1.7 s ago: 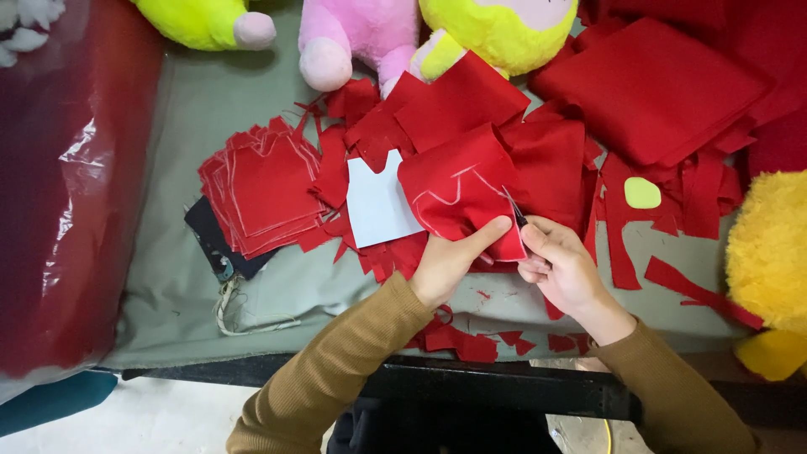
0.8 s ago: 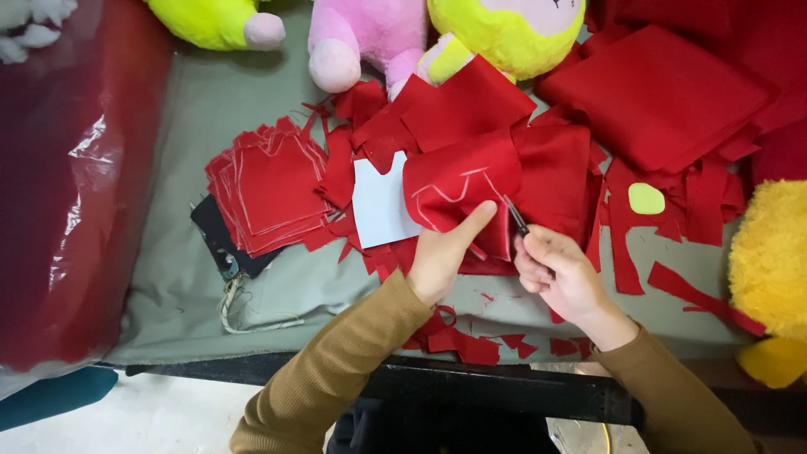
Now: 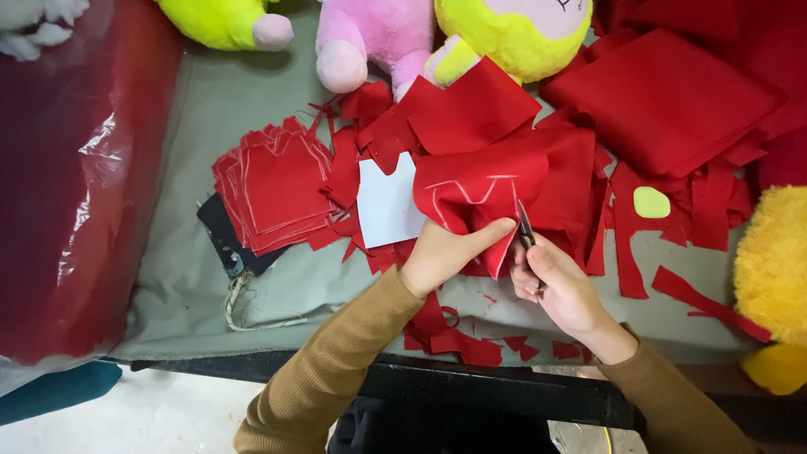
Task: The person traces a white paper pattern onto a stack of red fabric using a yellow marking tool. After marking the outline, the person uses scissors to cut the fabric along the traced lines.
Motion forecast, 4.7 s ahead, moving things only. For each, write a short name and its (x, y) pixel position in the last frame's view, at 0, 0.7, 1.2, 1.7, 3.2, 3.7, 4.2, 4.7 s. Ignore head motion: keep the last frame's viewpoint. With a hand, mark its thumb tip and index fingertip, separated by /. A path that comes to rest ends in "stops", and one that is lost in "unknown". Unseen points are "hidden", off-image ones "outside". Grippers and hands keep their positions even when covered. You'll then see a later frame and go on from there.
left hand: (519, 217)/(487, 183) (518, 221)/(489, 190) (517, 223)/(488, 191) (517, 224)/(488, 190) (520, 215)/(493, 192) (519, 217)/(490, 193) (524, 222)/(497, 195) (525, 224)/(499, 198)
right hand: (531, 248)/(514, 261) (528, 247)/(514, 260) (527, 248)/(517, 261) (529, 247)/(520, 261) (530, 242)/(514, 252) (532, 240)/(516, 254) (532, 239)/(516, 249) (533, 236)/(515, 244)

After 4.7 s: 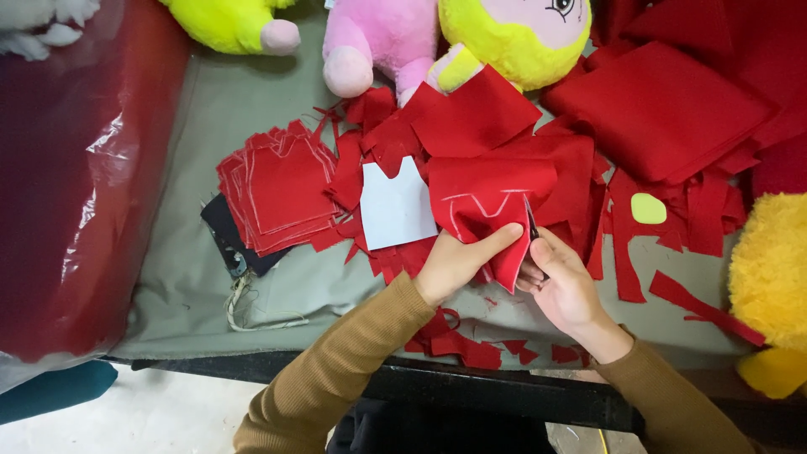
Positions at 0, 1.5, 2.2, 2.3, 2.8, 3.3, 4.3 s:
red fabric piece with traced outline: (492, 211) (497, 220) (501, 226) (502, 226) (501, 226) (505, 223) (499, 222)
small black scissors: (531, 224) (539, 218) (540, 217) (541, 218) (541, 217) (547, 215) (526, 225)
left hand: (528, 226)/(501, 201) (537, 233)/(512, 206) (545, 241)/(514, 214) (545, 244)/(514, 217) (542, 248)/(515, 220) (540, 252)/(519, 226) (530, 225)/(498, 207)
right hand: (534, 240)/(517, 247) (540, 223)/(516, 235) (542, 220)/(527, 238) (542, 220)/(529, 238) (542, 219)/(530, 240) (548, 225)/(539, 248) (523, 230)/(516, 251)

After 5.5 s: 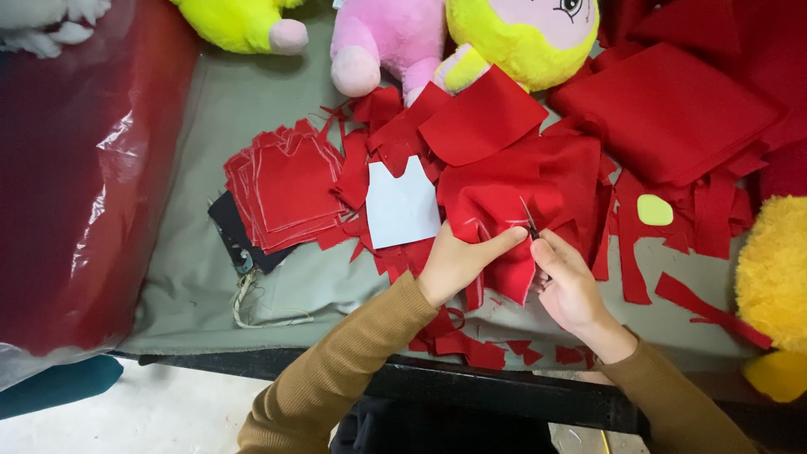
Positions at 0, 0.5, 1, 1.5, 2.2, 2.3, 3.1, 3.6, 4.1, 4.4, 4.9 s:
left hand: (537, 227)/(499, 202) (528, 235)/(502, 213) (509, 234)/(495, 195) (505, 236)/(497, 198) (504, 229)/(493, 189) stops
right hand: (529, 233)/(522, 251) (552, 244)/(561, 261) (543, 225)/(550, 252) (537, 227)/(540, 252) (536, 222)/(553, 249) (537, 222)/(568, 245) (539, 222)/(587, 241) (539, 221)/(589, 234) (540, 221)/(586, 234) (540, 220)/(577, 234) (543, 219)/(576, 235)

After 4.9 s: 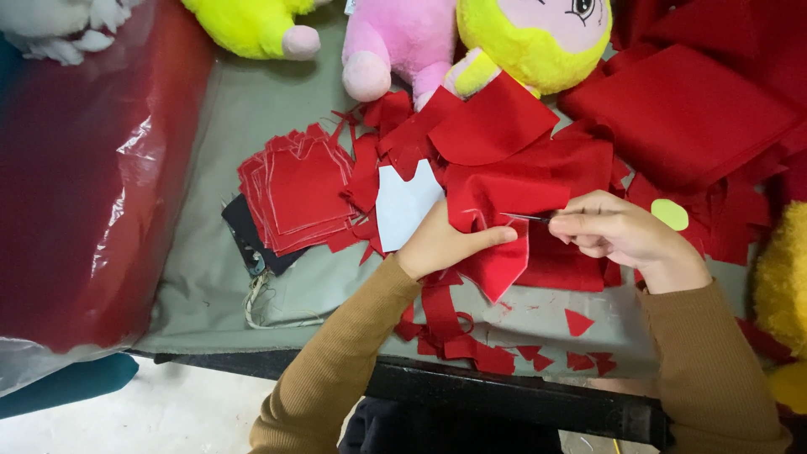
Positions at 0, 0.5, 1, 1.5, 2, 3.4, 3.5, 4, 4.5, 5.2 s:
red fabric piece with traced outline: (501, 226) (502, 234) (494, 239) stops
small black scissors: (542, 218) (543, 219) (531, 218) (528, 212) stops
left hand: (514, 229)/(507, 196) (496, 221)/(487, 191) (498, 222)/(485, 191) (494, 217)/(481, 190) (493, 215)/(476, 184) (494, 216)/(479, 183) stops
right hand: (554, 224)/(588, 240) (555, 227)/(606, 238) (537, 223)/(561, 251) (538, 213)/(545, 223) (539, 211)/(543, 216) (533, 212)/(533, 217) (534, 212)/(536, 219) (535, 213)/(548, 221) stops

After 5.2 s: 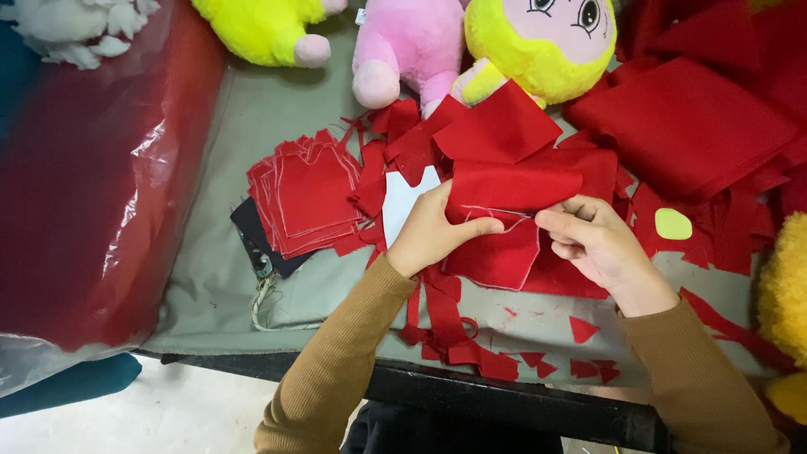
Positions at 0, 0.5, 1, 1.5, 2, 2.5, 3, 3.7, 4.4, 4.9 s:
small black scissors: (530, 214) (532, 214) (533, 214) (510, 222) stops
left hand: (505, 225)/(488, 191) (503, 226)/(486, 192) (505, 225)/(487, 190) (515, 239)/(501, 199) (509, 234)/(498, 196) (493, 220)/(502, 190) (485, 228)/(503, 194) stops
right hand: (539, 218)/(550, 228) (545, 218)/(553, 226) (547, 220)/(548, 227) (518, 225)/(536, 240) (520, 219)/(538, 230) (524, 219)/(540, 233) (519, 222)/(536, 240) (516, 220)/(544, 240) (519, 221)/(545, 241) (521, 223)/(535, 236)

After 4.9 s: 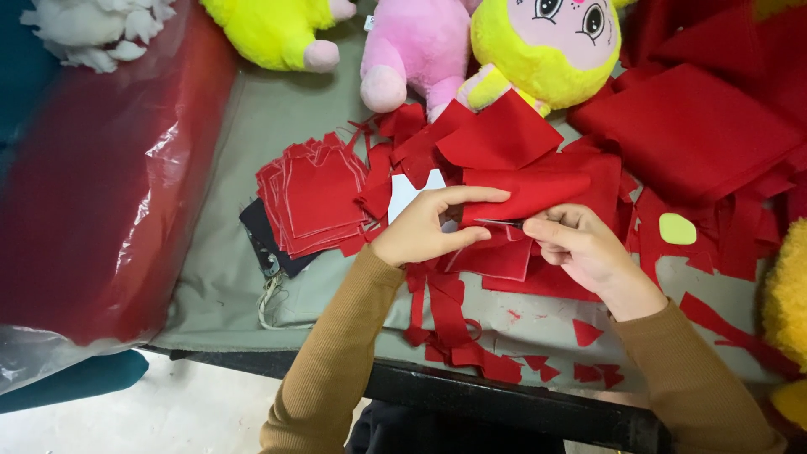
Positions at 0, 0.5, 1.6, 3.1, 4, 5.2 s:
red fabric piece with traced outline: (498, 250) (501, 257) (502, 263) (501, 238) (492, 201) (522, 192)
small black scissors: (516, 223) (505, 229) (501, 234) (597, 232) (598, 190) (560, 230)
left hand: (491, 233)/(506, 189) (499, 243)/(515, 198) (505, 251)/(522, 200) (477, 203)/(469, 139) (487, 204)/(468, 181) (496, 192)/(511, 193)
right hand: (525, 226)/(538, 239) (514, 231)/(532, 246) (510, 236)/(520, 239) (616, 242)/(574, 217) (618, 195)/(581, 195) (559, 242)/(553, 225)

